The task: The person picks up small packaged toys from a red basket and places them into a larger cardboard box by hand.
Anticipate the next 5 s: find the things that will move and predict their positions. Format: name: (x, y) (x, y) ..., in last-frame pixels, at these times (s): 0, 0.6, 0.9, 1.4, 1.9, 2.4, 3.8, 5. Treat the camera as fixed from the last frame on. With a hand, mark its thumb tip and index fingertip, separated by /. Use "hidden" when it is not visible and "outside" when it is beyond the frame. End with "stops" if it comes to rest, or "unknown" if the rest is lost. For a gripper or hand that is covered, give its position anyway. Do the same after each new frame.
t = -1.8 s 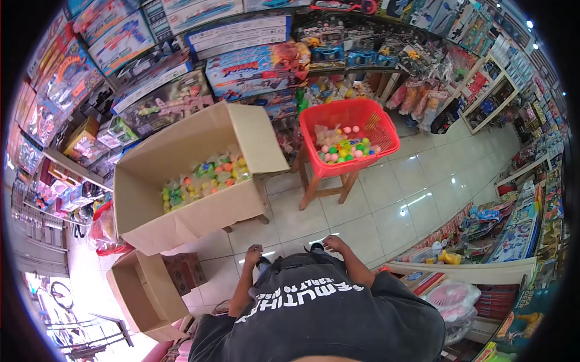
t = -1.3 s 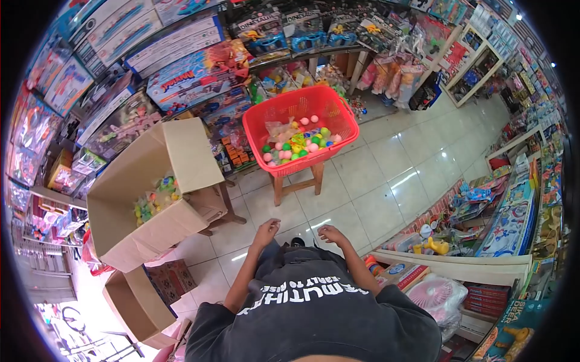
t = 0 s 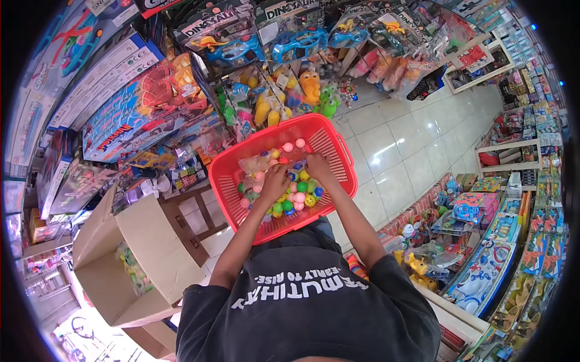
clear bag of blue balls: (295, 171) (292, 171) (294, 159) (273, 164) (240, 177) (223, 187) (230, 190) (256, 202)
clear bag of green balls: hidden hidden hidden hidden (257, 217) (260, 213) (255, 204) (277, 218)
left hand: (290, 177)/(290, 166) (287, 182)/(285, 170) (285, 179)/(283, 165) (277, 170)/(263, 148) (243, 183)/(237, 174) (229, 188)/(227, 177) (231, 191)/(230, 177) (252, 202)/(253, 190)
right hand: (309, 165)/(306, 158) (305, 161)/(300, 155) (303, 157)/(301, 149) (278, 166)/(272, 156) (259, 177)/(254, 169) (256, 206)/(250, 195) (257, 197)/(249, 192) (279, 198)/(274, 185)

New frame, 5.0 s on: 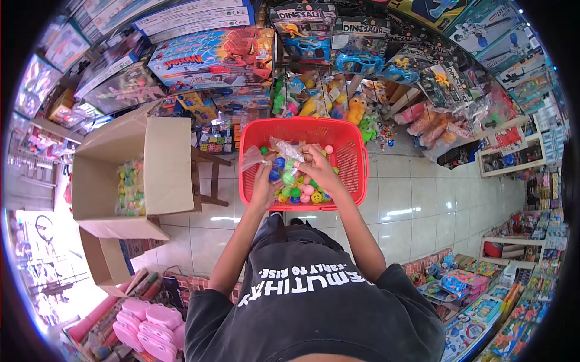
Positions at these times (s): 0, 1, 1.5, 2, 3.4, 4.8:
clear bag of blue balls: (273, 167) (223, 240) (165, 264) (136, 275) (82, 174) (93, 176)
clear bag of green balls: (289, 169) (229, 247) (158, 275) (125, 285) (79, 178) (136, 206)
left hand: (270, 163)/(275, 156) (229, 239)/(225, 232) (165, 268)/(164, 259) (136, 277)/(133, 269) (76, 172)/(80, 172) (86, 178)/(89, 176)
right hand: (296, 164)/(296, 154) (242, 248)/(245, 228) (172, 269)/(165, 254) (138, 279)/(129, 272) (90, 176)/(92, 170) (145, 210)/(140, 206)

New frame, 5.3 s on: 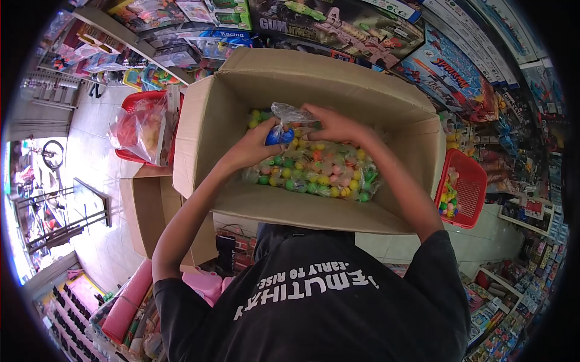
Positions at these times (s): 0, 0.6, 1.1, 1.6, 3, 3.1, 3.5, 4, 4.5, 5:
clear bag of blue balls: (281, 132) (299, 133) (302, 157) (294, 184) (301, 192) (301, 192) (301, 192) hidden hidden hidden
left hand: (282, 147)/(281, 129) (298, 148)/(299, 122) (291, 189)/(301, 176) (277, 187)/(286, 185) (265, 217)/(278, 204) (244, 246)/(264, 241) (285, 233)/(288, 233) (269, 219)/(269, 218) (341, 230)/(339, 227) (386, 232)/(386, 229)
right hand: (308, 138)/(301, 114) (305, 136)/(303, 127) (303, 152)/(305, 150) (300, 179)/(296, 172) (333, 218)/(328, 204) (337, 255)/(330, 245) (328, 242)/(324, 241) (339, 262)/(338, 262) (365, 259)/(363, 258) (387, 262)/(384, 261)

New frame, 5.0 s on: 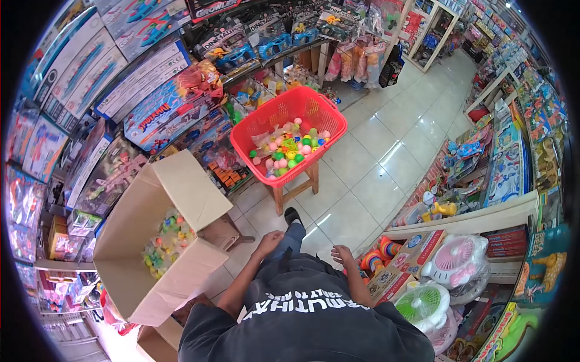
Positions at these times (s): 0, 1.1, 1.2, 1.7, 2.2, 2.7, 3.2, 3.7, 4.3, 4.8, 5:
clear bag of lime-yellow balls: hidden hidden hidden (307, 134) (307, 134) (308, 124) (272, 124) (257, 136) (242, 136) stops
clear bag of green and blue balls: hidden hidden hidden hidden hidden hidden hidden hidden (270, 170) (268, 168) (267, 157)
left hand: (281, 236)/(284, 232) (298, 137)/(299, 133) (302, 137)/(302, 132) (308, 144)/(307, 138) (307, 143)/(306, 139) (301, 139)/(299, 138) (275, 127)/(273, 127) (252, 132)/(253, 132) (238, 133)/(239, 134) (240, 137)/(241, 139) (239, 139)/(240, 142)
right hand: (334, 246)/(333, 247) (322, 126)/(321, 129) (318, 125)/(316, 124) (319, 138)/(316, 137) (317, 147)/(311, 145) (318, 127)/(311, 117) (286, 126)/(278, 120) (269, 130)/(264, 134) (268, 168)/(264, 167) (271, 169)/(265, 167) (270, 154)/(266, 154)

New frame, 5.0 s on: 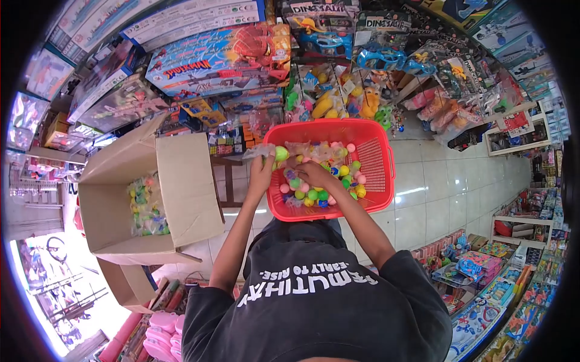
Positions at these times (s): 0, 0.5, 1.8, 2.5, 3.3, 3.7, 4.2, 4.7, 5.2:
clear bag of lime-yellow balls: (276, 154) (297, 171) (220, 289) (145, 290) (85, 244) (107, 212) (147, 212) (149, 220) (141, 205)
clear bag of green and blue balls: (293, 177) (322, 186) (232, 285) (149, 285) (115, 213) (153, 204) (159, 206) (159, 213) (157, 212)
left hand: (272, 154)/(272, 153) (294, 164)/(300, 161) (230, 292)/(219, 276) (144, 290)/(141, 281) (80, 239)/(81, 229) (104, 208)/(108, 207) (146, 219)/(152, 217) (151, 229)/(157, 227) (138, 205)/(143, 204)
right hand: (298, 176)/(294, 171) (327, 176)/(333, 181) (237, 285)/(233, 269) (149, 287)/(151, 279) (113, 208)/(113, 204) (150, 203)/(151, 201) (156, 203)/(157, 200) (160, 219)/(159, 212) (160, 217)/(160, 215)

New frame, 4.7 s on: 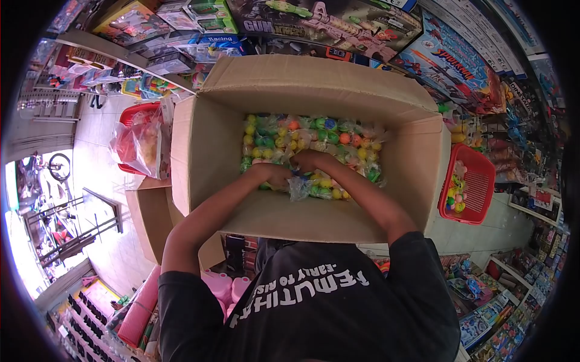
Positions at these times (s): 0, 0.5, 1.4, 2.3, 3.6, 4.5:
clear bag of lime-yellow balls: (280, 174) (289, 154) (299, 149) (297, 143) (304, 169) hidden
left hand: (286, 187)/(289, 185) (292, 154)/(288, 152) (297, 122)/(301, 133) (294, 148)/(294, 140) (283, 182)/(292, 166) (271, 225)/(272, 224)
right hand: (302, 177)/(297, 166) (307, 176)/(301, 171) (307, 148)/(305, 137) (307, 163)/(306, 155) (326, 191)/(318, 181) (316, 241)/(312, 236)

